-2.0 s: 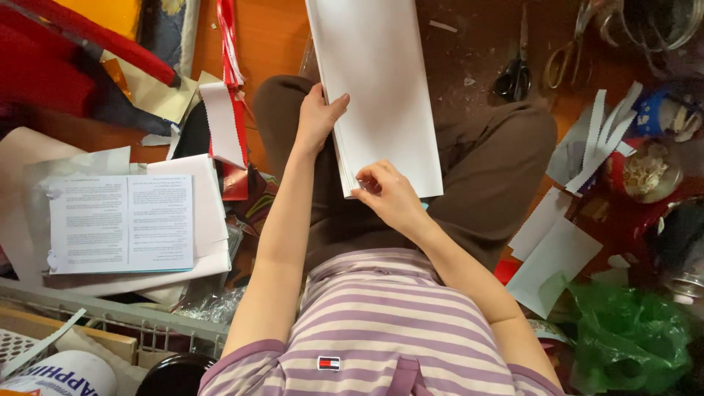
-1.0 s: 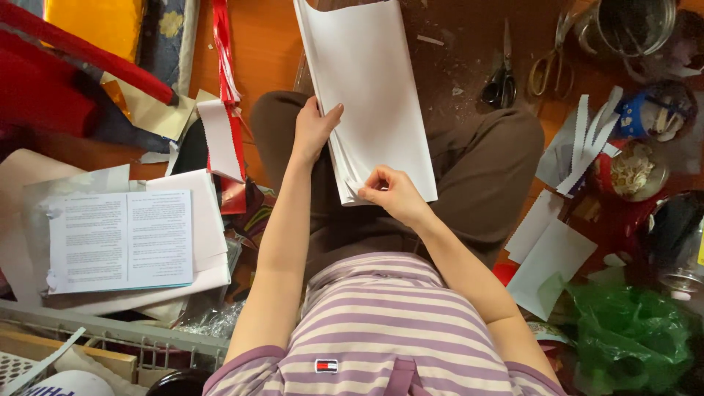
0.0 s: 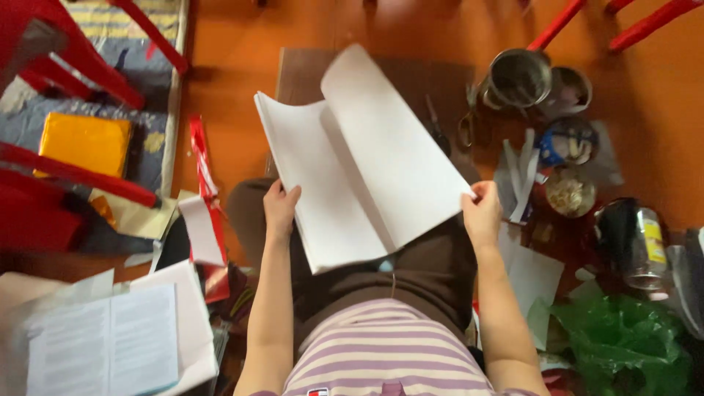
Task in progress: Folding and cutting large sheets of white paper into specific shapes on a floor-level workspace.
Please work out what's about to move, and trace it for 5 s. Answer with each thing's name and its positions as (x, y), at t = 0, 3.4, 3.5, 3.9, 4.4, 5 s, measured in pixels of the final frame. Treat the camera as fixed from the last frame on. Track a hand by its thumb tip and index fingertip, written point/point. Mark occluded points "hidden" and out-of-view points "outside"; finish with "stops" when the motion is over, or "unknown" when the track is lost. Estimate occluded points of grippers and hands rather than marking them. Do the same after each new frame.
stack of folded white paper: (357, 176) outside outside outside hidden hidden
large white paper sheet: hidden hidden (322, 171) (337, 180) (299, 176) (361, 146)
right hand: (465, 195)/(475, 189) outside outside (360, 225)/(349, 216) (308, 142)/(308, 136) (480, 62)/(491, 72)

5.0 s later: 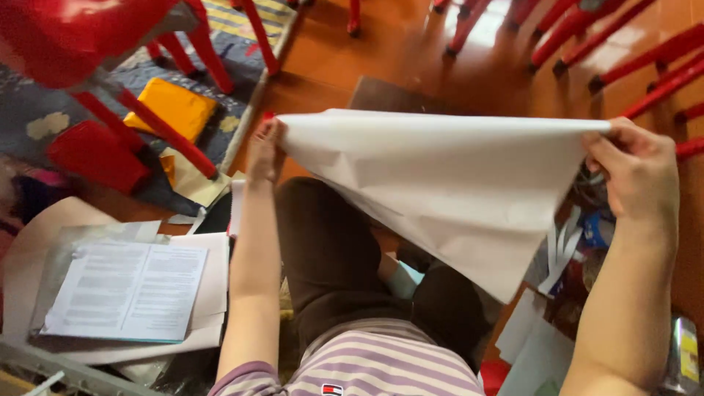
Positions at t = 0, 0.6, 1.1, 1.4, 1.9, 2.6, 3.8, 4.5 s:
large white paper sheet: (445, 176) (396, 90) (382, 84) (369, 142) (363, 138) (371, 138) stops
left hand: (281, 122)/(275, 118) (270, 27)/(271, 27) (288, 134)/(285, 137) (293, 178)/(290, 184) (288, 183)/(286, 188) (296, 180)/(288, 189) (384, 176)/(386, 157) (386, 178)/(383, 160)
right hand: (585, 131)/(593, 143) (573, 30)/(562, 23) (480, 130)/(490, 119) (438, 190)/(447, 184) (439, 141)/(452, 144) (433, 180)/(452, 150) (436, 178)/(442, 155) (443, 164)/(447, 149)

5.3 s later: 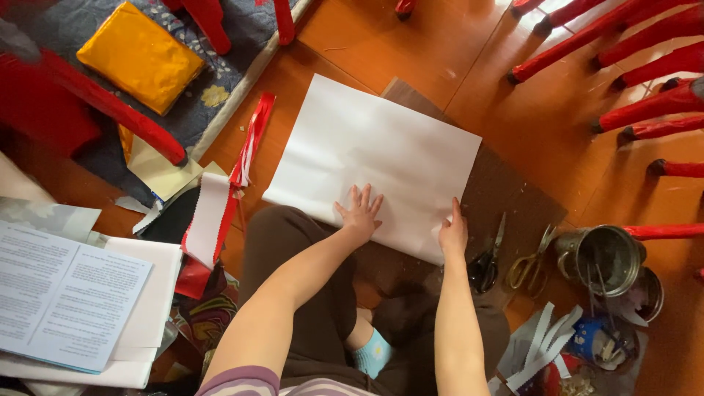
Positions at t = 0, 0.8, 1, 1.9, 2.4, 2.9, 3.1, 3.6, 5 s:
large white paper sheet: (374, 167) (375, 166) (376, 166) (377, 175) (381, 181) (376, 175) (378, 174) (379, 168) (465, 230)
left hand: (379, 223)/(379, 198) (379, 222)/(379, 198) (379, 223)/(379, 199) (369, 232)/(382, 200) (364, 226)/(376, 201) (312, 207)/(341, 187) (307, 198)/(336, 183) (283, 190)/(312, 174) (381, 250)/(402, 249)
right hand: (445, 222)/(455, 198) (445, 220)/(460, 198) (446, 221)/(458, 198) (445, 222)/(456, 202) (371, 225)/(379, 209) (389, 236)/(405, 217) (389, 236)/(404, 217) (392, 242)/(406, 219) (500, 306)/(505, 300)

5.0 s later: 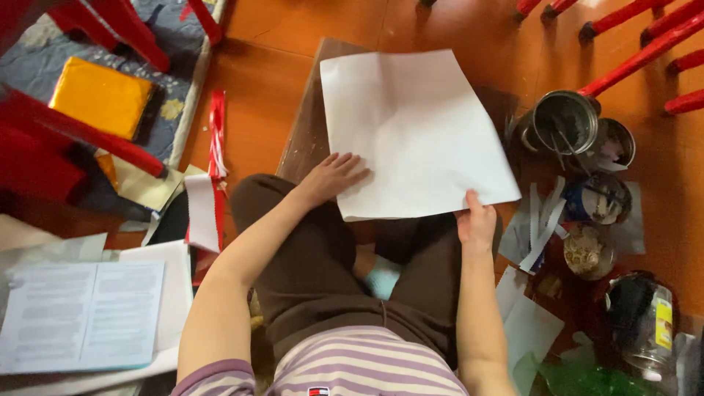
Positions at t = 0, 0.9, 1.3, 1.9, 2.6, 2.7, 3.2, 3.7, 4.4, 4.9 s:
large white paper sheet: (412, 134) (394, 146) (390, 149) (383, 154) (392, 156) (389, 155) (375, 152) (378, 159) (383, 163) (386, 160)
left hand: (349, 183)/(366, 174) (330, 178)/(346, 170) (332, 186)/(346, 178) (327, 204)/(340, 189) (329, 202)/(345, 195) (326, 202)/(343, 195) (320, 198)/(340, 189) (313, 195)/(334, 191) (386, 172)/(391, 154) (403, 171)/(407, 147)
right hand: (467, 188)/(473, 185) (449, 195)/(447, 204) (460, 194)/(452, 204) (373, 187)/(366, 173) (305, 118)/(309, 97) (302, 109)/(307, 89) (405, 120)/(406, 100) (436, 163)/(444, 156) (447, 159)/(450, 145) (439, 157)/(445, 135)

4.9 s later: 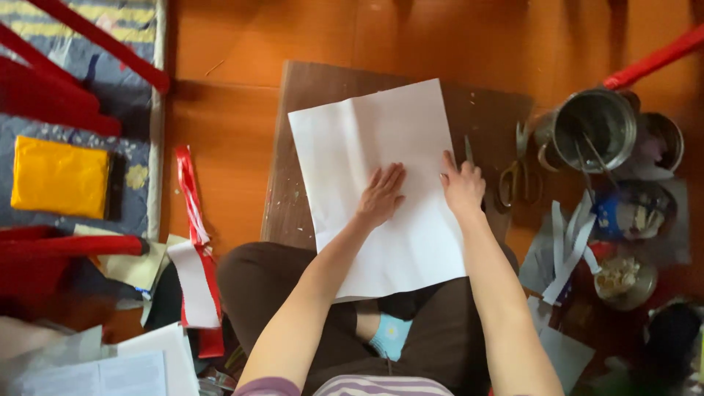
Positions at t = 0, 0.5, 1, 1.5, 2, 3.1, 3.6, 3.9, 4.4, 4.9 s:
large white paper sheet: (380, 189) (380, 193) (382, 194) (381, 190) (380, 180) (378, 200) (370, 209) (373, 182) (373, 176) (358, 274)
left hand: (401, 198)/(402, 171) (322, 149)/(306, 128) (367, 175)/(368, 147) (311, 139)/(299, 114) (321, 235)/(321, 187) (297, 214)/(316, 189) (312, 235)/(317, 219) (304, 227)/(311, 216) (317, 213)/(314, 213) (262, 288)/(271, 266)
right hand: (442, 178)/(445, 152) (439, 176)/(441, 153) (439, 177)/(442, 152) (437, 174)/(440, 150) (437, 173)/(440, 149) (336, 281)/(324, 267) (323, 282)/(312, 265) (407, 190)/(400, 194) (437, 195)/(439, 193) (446, 348)/(430, 339)

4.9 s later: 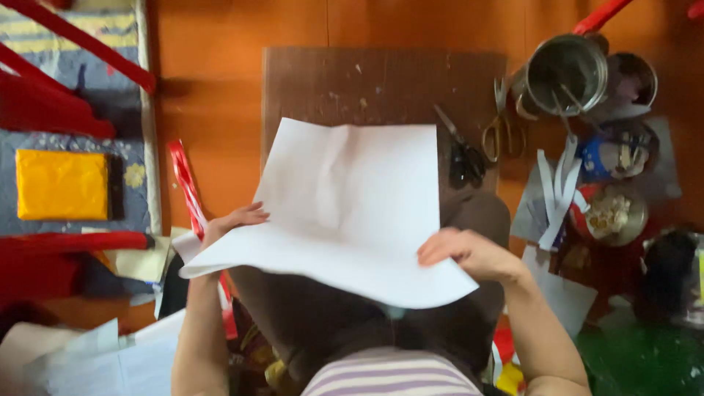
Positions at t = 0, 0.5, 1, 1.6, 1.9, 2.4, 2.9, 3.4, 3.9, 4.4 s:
large white paper sheet: (347, 215) (320, 293) (262, 259) (267, 219) (264, 232) (305, 166) (339, 130) stops
left hand: (255, 240)/(262, 221) (237, 311)/(237, 295) (197, 295)/(192, 289) (197, 291)/(199, 284) (197, 279)/(204, 275) (170, 166)/(183, 169) (282, 170)/(276, 178) (279, 167)/(277, 179) (279, 167)/(275, 177) (283, 164)/(274, 162)
right hand: (438, 271)/(422, 265) (324, 323)/(302, 308) (380, 304)/(376, 289) (387, 235)/(390, 233) (399, 235)/(402, 237) (428, 106)/(428, 126) (412, 155)/(418, 156) stops

